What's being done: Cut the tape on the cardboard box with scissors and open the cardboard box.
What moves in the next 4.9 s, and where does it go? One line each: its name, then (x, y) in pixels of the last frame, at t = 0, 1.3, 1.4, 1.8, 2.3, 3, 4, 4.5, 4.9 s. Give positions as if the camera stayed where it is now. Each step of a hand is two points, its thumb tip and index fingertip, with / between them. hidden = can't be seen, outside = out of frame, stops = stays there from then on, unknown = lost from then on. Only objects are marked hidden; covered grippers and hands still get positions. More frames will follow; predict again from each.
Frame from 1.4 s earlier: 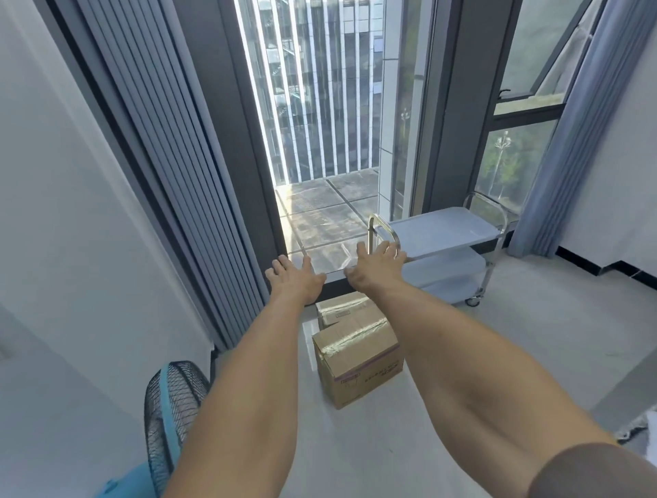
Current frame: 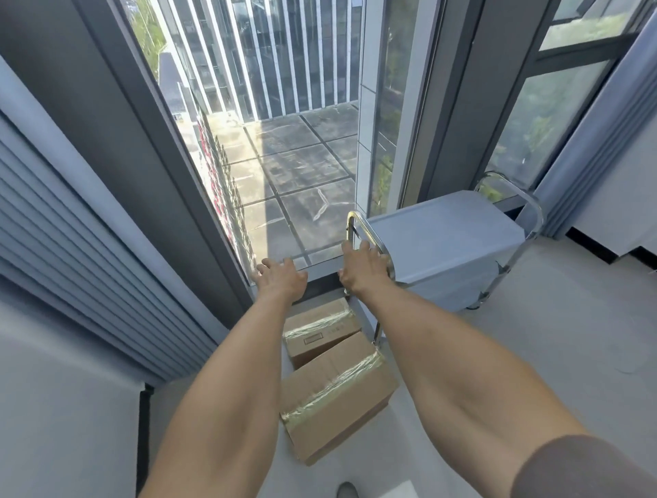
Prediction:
black-handled scissors: hidden hidden hidden hidden (494, 443) (494, 443) (431, 368) (385, 370) (350, 392)
left hand: (301, 271)/(284, 265) (323, 356)/(318, 352) (324, 362)/(319, 359) (341, 360)/(336, 359) (417, 355)/(415, 348) (451, 398)/(448, 393) (413, 376)/(413, 379) (368, 371)/(368, 368) (324, 391)/(330, 394)
right hand: (344, 269)/(348, 244) (347, 323)/(335, 317) (351, 334)/(342, 326) (366, 340)/(363, 335) (440, 384)/(442, 378) (480, 435)/(489, 429) (431, 362)/(431, 358) (375, 358)/(373, 360) (335, 382)/(341, 379)

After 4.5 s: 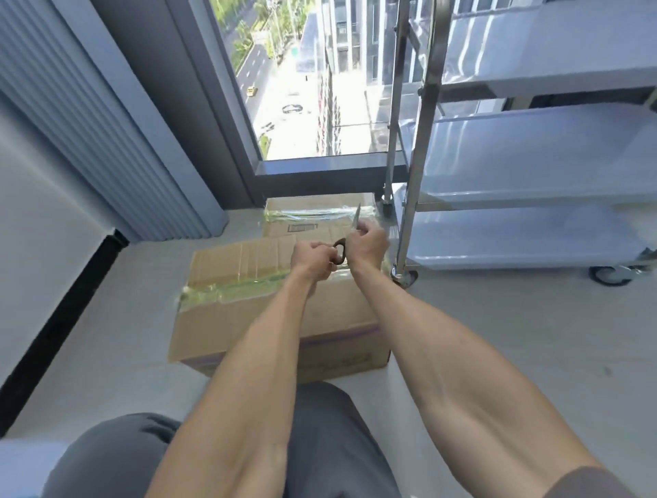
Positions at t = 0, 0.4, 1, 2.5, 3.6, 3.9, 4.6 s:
large cardboard box with purple stripe: (279, 306) (279, 306) (279, 306) (280, 294) (285, 302) (288, 296) (290, 298)
black-handled scissors: (350, 235) (259, 255) (175, 271) (175, 287) (222, 266) (172, 291) (180, 291)
left hand: (334, 257)/(339, 254) (234, 257)/(243, 265) (151, 283)/(168, 289) (174, 318)/(186, 329) (179, 309)/(188, 334) (177, 305)/(191, 331) (181, 314)/(198, 336)
right hand: (357, 239)/(348, 236) (263, 252)/(278, 253) (215, 269)/(211, 273) (199, 280)/(199, 287) (248, 258)/(251, 266) (203, 279)/(201, 288) (201, 284)/(201, 293)

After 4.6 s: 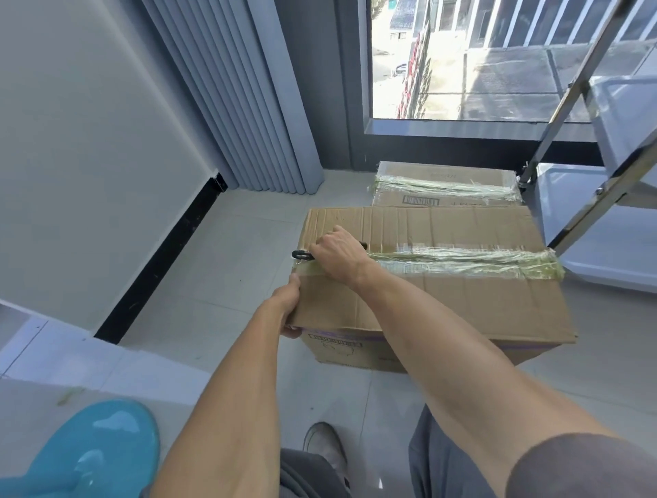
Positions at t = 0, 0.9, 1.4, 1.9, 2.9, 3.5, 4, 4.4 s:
large cardboard box with purple stripe: (431, 285) (422, 290) (434, 283) (431, 285) (409, 291) (409, 292) (415, 290) (415, 290)
black-handled scissors: (316, 254) (389, 240) (321, 253) (330, 254) (489, 251) (597, 245) (573, 235) (568, 259)
left hand: (295, 275)/(308, 302) (295, 281)/(296, 251) (299, 263)/(300, 258) (295, 264)/(297, 267) (294, 271)/(290, 269) (296, 273)/(283, 270) (417, 247)/(422, 252) (509, 273)/(512, 280)
right hand: (325, 247)/(322, 257) (398, 234)/(393, 241) (330, 245)/(327, 251) (332, 245)/(332, 252) (481, 243)/(478, 260) (588, 257)/(582, 269) (573, 256)/(566, 257) (572, 254)/(589, 247)

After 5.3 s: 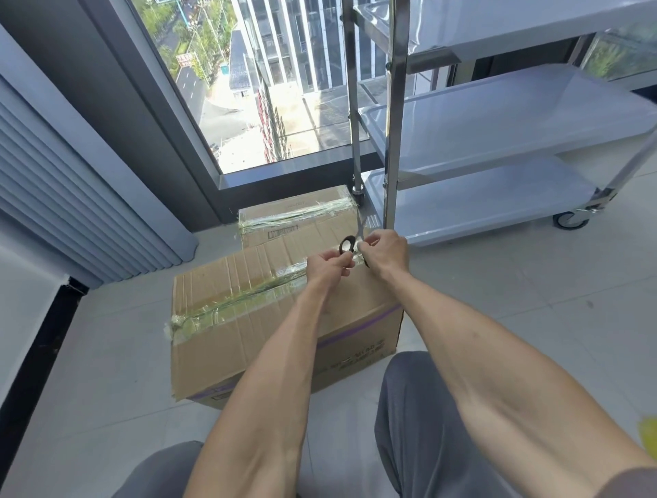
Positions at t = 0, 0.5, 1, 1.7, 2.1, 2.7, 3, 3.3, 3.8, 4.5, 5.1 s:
black-handled scissors: (357, 242) (378, 243) (388, 258) (372, 267) (377, 262) (370, 250) (373, 254) (373, 253) (377, 249) (403, 242) (426, 237)
left hand: (352, 256)/(350, 260) (326, 267)/(330, 249) (315, 253)/(306, 253) (316, 256)/(308, 261) (312, 250)/(305, 253) (314, 254)/(306, 252) (312, 250)/(305, 252) (312, 248)/(304, 251) (307, 241)/(300, 245) (286, 232)/(272, 213) (256, 221)/(243, 206)
right hand: (361, 241)/(363, 244) (372, 245)/(379, 239) (375, 268)/(391, 260) (366, 274)/(373, 264) (373, 272)/(378, 265) (363, 259)/(371, 246) (372, 261)/(372, 253) (373, 264)/(375, 253) (383, 256)/(389, 248) (394, 260)/(399, 260) (405, 250)/(419, 244)

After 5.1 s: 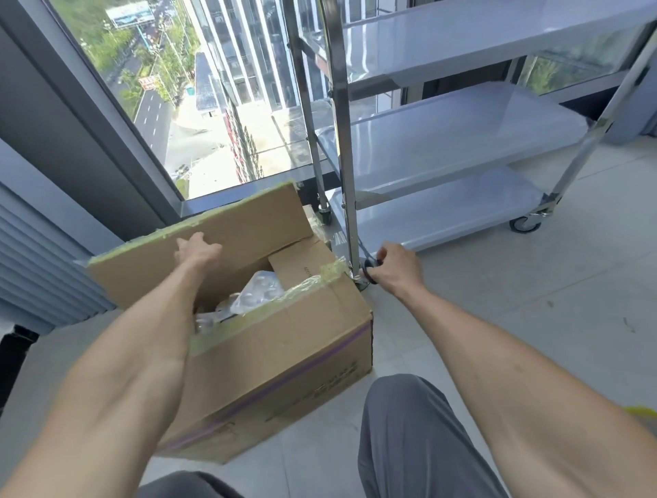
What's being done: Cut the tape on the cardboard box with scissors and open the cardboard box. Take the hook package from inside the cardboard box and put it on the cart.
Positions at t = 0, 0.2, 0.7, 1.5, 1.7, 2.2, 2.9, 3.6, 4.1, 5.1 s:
large cardboard box with purple stripe: (251, 329) (256, 329) (273, 350) (261, 329) (257, 332) (251, 332) (251, 332) (251, 332) (259, 328) (271, 339)
black-handled scissors: (371, 267) (363, 269) (340, 262) (254, 252) (314, 250) (427, 316) (479, 407) (463, 428) stops
left hand: (212, 252)/(198, 238) (209, 265)/(197, 244) (221, 274)/(218, 286) (225, 298)/(231, 312) (238, 313)/(242, 316) (396, 259)/(402, 256) (416, 395)/(413, 382) (244, 239)/(253, 236) (148, 318)/(154, 341) (234, 373)/(240, 370)
right hand: (365, 271)/(378, 265) (360, 271)/(372, 268) (337, 258)/(348, 266) (261, 257)/(266, 261) (319, 256)/(319, 261) (435, 326)/(428, 325) (471, 420)/(468, 418) (311, 231)/(307, 241) (256, 299)/(264, 298) (272, 333)/(278, 327)

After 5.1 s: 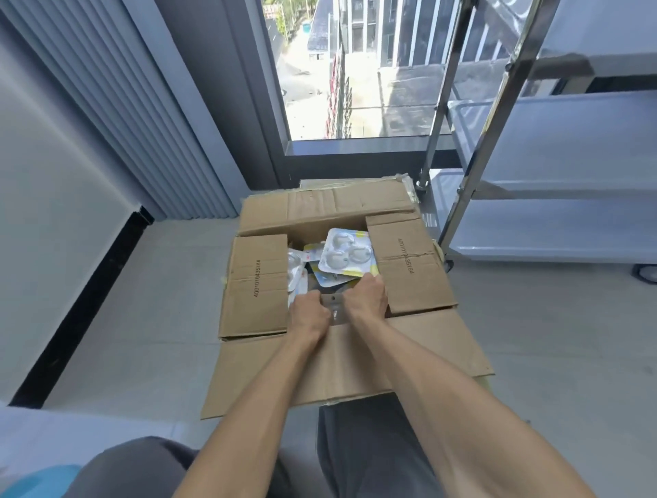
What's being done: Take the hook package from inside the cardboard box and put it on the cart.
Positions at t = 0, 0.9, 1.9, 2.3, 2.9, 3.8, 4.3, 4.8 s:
large cardboard box with purple stripe: (339, 293) (337, 297) (331, 299) (331, 300) (316, 310) (323, 299) stops
white and yellow hook package: (347, 253) (347, 253) (347, 253) (347, 253) (347, 253) (347, 253) (340, 256) (335, 271)
white and yellow hook package: (295, 266) (295, 266) (295, 266) (295, 266) (295, 266) (295, 266) (247, 267) (255, 265)
left hand: (315, 310)/(319, 309) (242, 314)/(213, 292) (218, 310)/(216, 298) (211, 321)/(217, 319) (199, 332)/(204, 331) (269, 276)/(261, 260) (271, 271)/(262, 264) (256, 286)/(248, 280)
right hand: (357, 289)/(362, 285) (411, 287)/(447, 255) (444, 277)/(445, 237) (441, 284)/(443, 245) (418, 285)/(425, 290) (372, 285)/(370, 265) (353, 265)/(356, 245) (353, 265)/(346, 264)

